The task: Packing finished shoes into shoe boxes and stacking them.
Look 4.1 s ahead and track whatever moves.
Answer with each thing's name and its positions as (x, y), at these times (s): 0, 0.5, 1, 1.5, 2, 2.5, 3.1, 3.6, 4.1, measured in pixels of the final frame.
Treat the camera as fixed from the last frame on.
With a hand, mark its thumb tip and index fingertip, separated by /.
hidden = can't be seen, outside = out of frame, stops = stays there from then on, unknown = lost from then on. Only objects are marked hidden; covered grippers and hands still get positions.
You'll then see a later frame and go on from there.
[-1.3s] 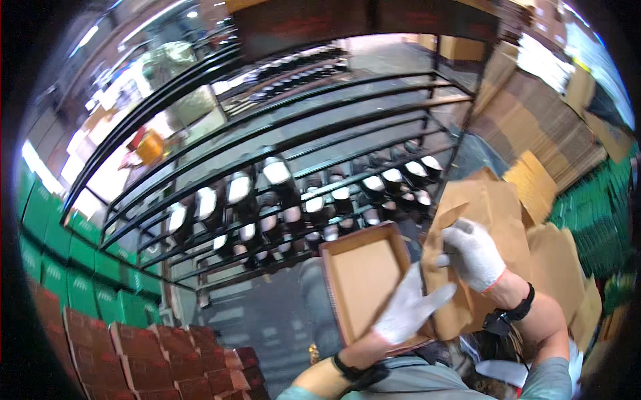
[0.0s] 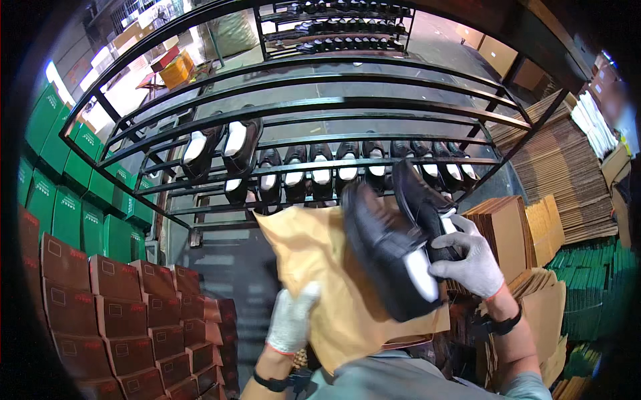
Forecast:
brown shoe box base: (445, 296) (445, 296) (423, 280) (414, 289) (420, 289) (413, 286) (429, 311) (445, 290) hidden
tan wrapping paper sheet: (325, 285) (385, 293) (384, 312) (377, 291) (380, 288) (369, 280) hidden hidden hidden
black leather shoe: (426, 210) (454, 279) (420, 273) (414, 275) (420, 274) (407, 281) hidden hidden hidden
golden patterned shoe box lid: (506, 238) (502, 238) (501, 239) (508, 236) (516, 233) (554, 234) (402, 292) (393, 237) hidden
left hand: (324, 289)/(332, 282) (428, 340)/(434, 324) (397, 265)/(392, 233) (365, 322)/(344, 290) (368, 319)/(347, 285) (352, 319)/(333, 289) (363, 246)/(363, 218) (340, 220)/(309, 172) unknown
right hand: (443, 266)/(444, 241) (434, 264)/(425, 249) (494, 282)/(494, 277) (498, 276)/(499, 274) (501, 267)/(504, 268) (540, 265)/(538, 259) (441, 266)/(443, 217) (446, 301)/(443, 237) unknown

